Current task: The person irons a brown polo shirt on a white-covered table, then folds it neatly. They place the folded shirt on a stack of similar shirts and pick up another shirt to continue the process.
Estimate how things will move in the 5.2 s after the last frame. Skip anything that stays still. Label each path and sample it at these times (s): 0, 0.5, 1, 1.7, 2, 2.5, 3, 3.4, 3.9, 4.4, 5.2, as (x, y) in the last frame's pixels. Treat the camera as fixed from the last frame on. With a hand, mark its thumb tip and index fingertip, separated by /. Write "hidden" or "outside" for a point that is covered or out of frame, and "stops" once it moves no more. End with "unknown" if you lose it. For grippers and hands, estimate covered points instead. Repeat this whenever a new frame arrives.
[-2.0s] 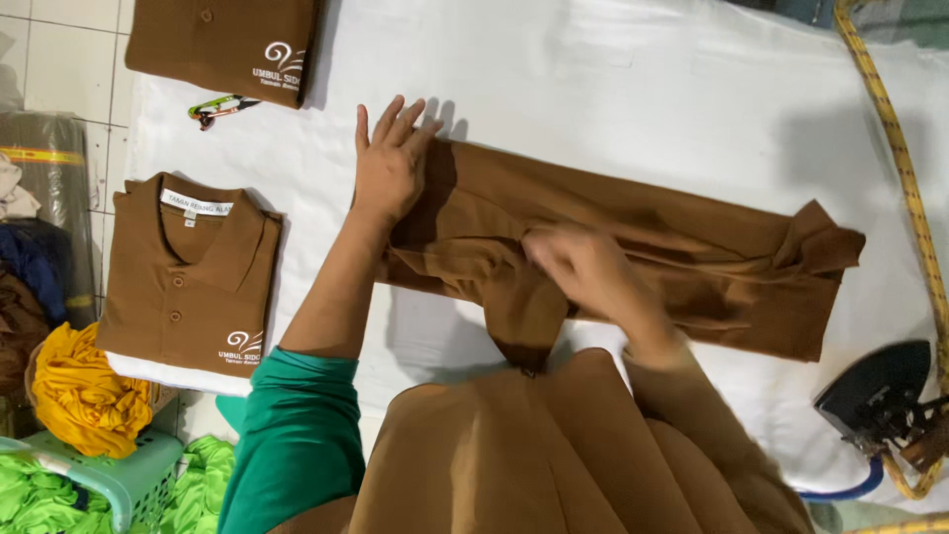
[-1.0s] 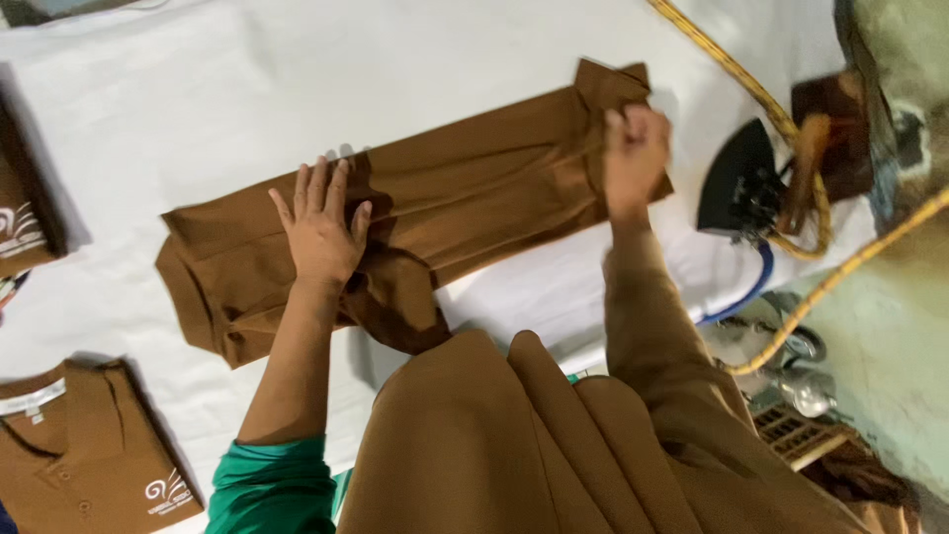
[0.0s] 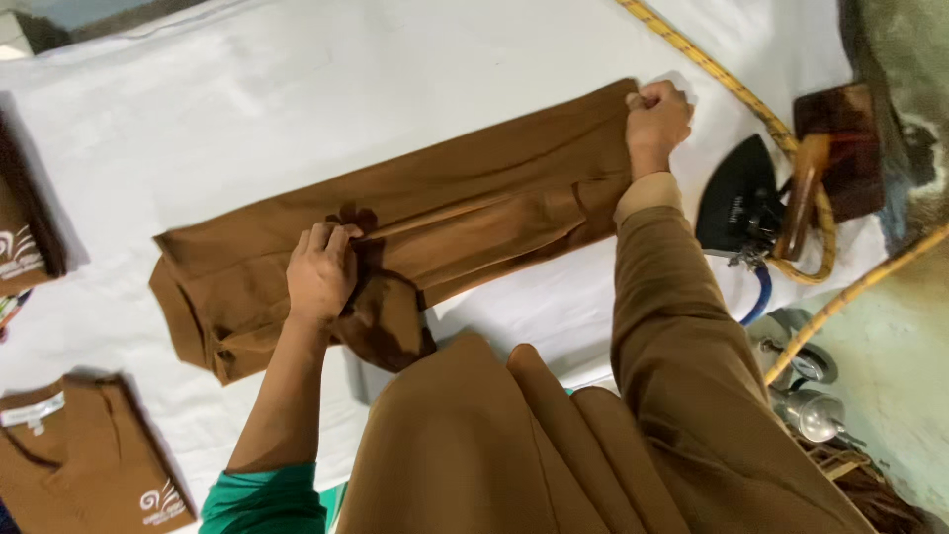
brown polo shirt: (408, 234) (410, 236) (401, 232) (357, 285) (347, 293) (340, 309) (329, 314) (342, 301) (355, 281) (421, 239) (421, 232)
left hand: (349, 247)/(358, 230) (337, 249)/(289, 214) (210, 284)/(209, 276) (335, 377)/(328, 369) (286, 394)/(293, 385) (246, 419)/(261, 408) (229, 416)/(247, 421) (279, 395)/(284, 408) (302, 396)/(312, 399) (207, 256)/(220, 239) (217, 257)/(214, 255)
right hand: (636, 100)/(636, 94) (571, 131)/(604, 89) (442, 322)/(431, 323) (328, 359)/(320, 347) (355, 422)/(316, 402) (329, 411)/(311, 405) (303, 438)/(291, 426) (325, 468)/(332, 465) (322, 445)/(325, 429) (626, 288)/(626, 288) (552, 176)/(559, 157)

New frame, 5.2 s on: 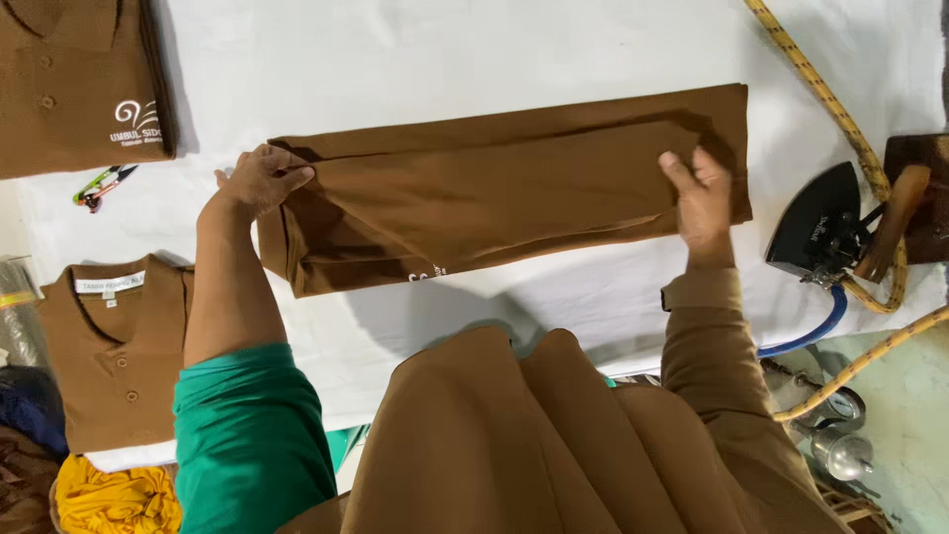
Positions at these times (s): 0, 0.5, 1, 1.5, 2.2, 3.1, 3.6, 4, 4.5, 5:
brown polo shirt: (507, 190) (512, 185) (489, 181) stops
black steam iron with wooden handle: (830, 230) (830, 230) (830, 230) (830, 230) (613, 190) (450, 231) (493, 138) (515, 248) (709, 150) (823, 169)
left hand: (316, 169)/(309, 169) (314, 166)/(306, 161) (478, 239)/(425, 181) (480, 241)/(419, 185) (251, 159)/(237, 148) (210, 201)/(187, 184) (363, 271)/(330, 246) (432, 253)/(394, 221) (443, 252)/(404, 221) (618, 220)/(591, 153)
right hand: (659, 153)/(668, 138) (653, 141)/(671, 108) (605, 159)/(632, 121) (854, 229)/(941, 206) (627, 196)/(631, 129) (462, 247)/(449, 214) (496, 139)/(495, 127) (534, 257)/(526, 234) (744, 142)/(745, 138) (852, 152)/(935, 116)

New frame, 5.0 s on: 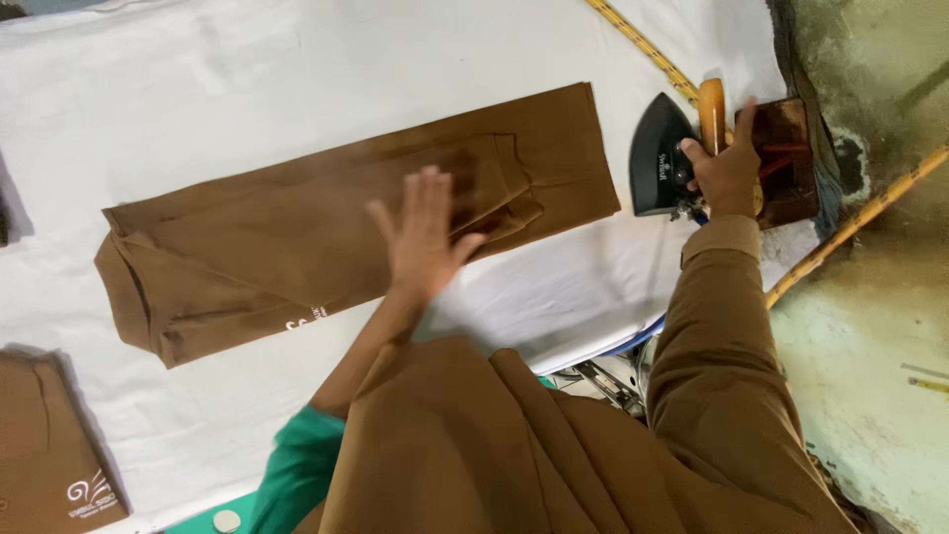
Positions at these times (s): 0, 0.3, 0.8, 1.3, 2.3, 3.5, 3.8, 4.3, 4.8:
brown polo shirt: (363, 223) (363, 223) (375, 205) (277, 232) (295, 233) (288, 233) (303, 229) (281, 232) (281, 232)
left hand: (480, 239)/(441, 178) (528, 250)/(507, 188) (526, 245)/(502, 185) (323, 187)/(387, 175) (401, 195)/(357, 155) (86, 210)/(119, 206) (128, 205)/(123, 212) (155, 224)/(124, 192) (352, 192)/(319, 147)
right hand: (686, 139)/(745, 98) (691, 113)/(718, 99) (577, 150)/(594, 133) (370, 220)/(367, 161) (405, 169)/(405, 127) (235, 281)/(226, 280) (248, 217)/(237, 171) (254, 316)/(228, 279) (454, 206)/(461, 165)

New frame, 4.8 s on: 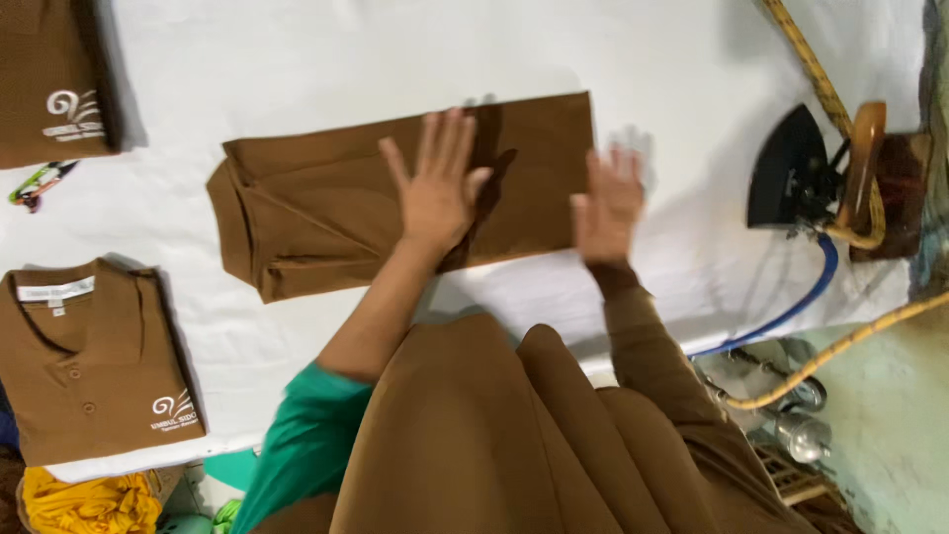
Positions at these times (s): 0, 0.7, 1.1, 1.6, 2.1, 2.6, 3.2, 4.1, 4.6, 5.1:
brown polo shirt: (408, 196) (416, 197) (364, 208) (295, 206) (296, 216) (297, 224) (478, 224) (542, 200) stops
left hand: (478, 165)/(455, 114) (540, 209)/(517, 147) (495, 202)/(478, 180) (247, 268)/(253, 253) (270, 285)/(258, 292) (270, 287)/(245, 289) (351, 168)/(370, 112) (513, 207)/(504, 173) (475, 292)/(460, 285) (472, 283)/(461, 285)
right hand: (575, 196)/(594, 156) (591, 220)/(600, 219) (567, 182)/(562, 169) (354, 243)/(338, 199) (330, 156)/(320, 135) (237, 177)/(226, 142) (560, 261)/(582, 229) (545, 212)/(549, 170) (601, 278)/(612, 264) (643, 278)/(640, 260)

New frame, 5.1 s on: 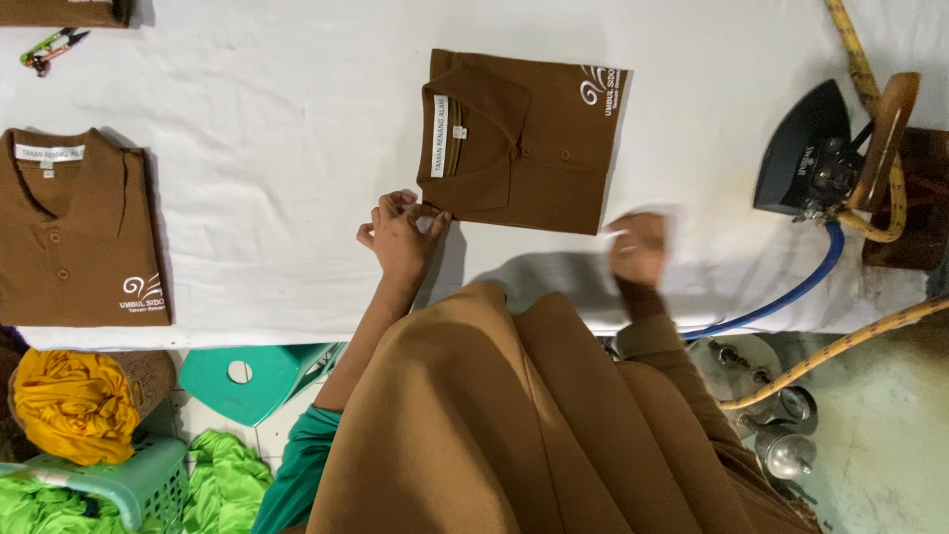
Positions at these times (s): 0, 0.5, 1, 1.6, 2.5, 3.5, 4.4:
brown polo shirt: (522, 142) (517, 145) (514, 152) (514, 152) (514, 152) (508, 149) (11, 291)
black steam iron with wooden handle: (819, 153) (816, 158) (572, 125) (476, 113) (596, 161) (777, 173) (777, 173)
left hand: (445, 221)/(434, 221) (445, 216)/(432, 216) (466, 216)/(444, 177) (431, 232)/(385, 188) (476, 179)/(460, 130) (434, 212)/(420, 207) outside
right hand: (621, 244)/(622, 227) (842, 156)/(858, 157) (600, 121)/(603, 59) (491, 104)/(486, 77) (629, 173)/(634, 157) (554, 76)/(546, 39) (140, 260)/(119, 197)

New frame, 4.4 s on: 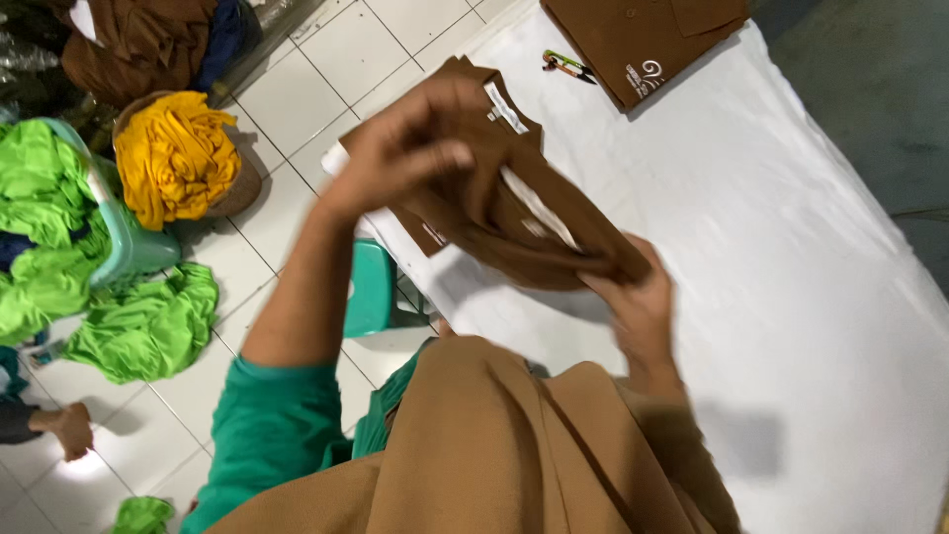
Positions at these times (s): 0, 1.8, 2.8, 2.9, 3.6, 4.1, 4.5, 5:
brown polo shirt: (512, 215) hidden hidden hidden (484, 113) stops
brown polo shirt: hidden outside outside outside (670, 399) (683, 437) (719, 453) (744, 472)
left hand: (483, 157)/(487, 107) (607, 466)/(654, 421) outside outside (650, 294)/(644, 282) (561, 328)/(581, 288) (634, 343)/(630, 321) (641, 362)/(623, 349)
right hand: (583, 275)/(614, 235) outside outside outside outside/(745, 525) (774, 523)/(816, 516) (667, 356)/(682, 365) (643, 392)/(650, 385)

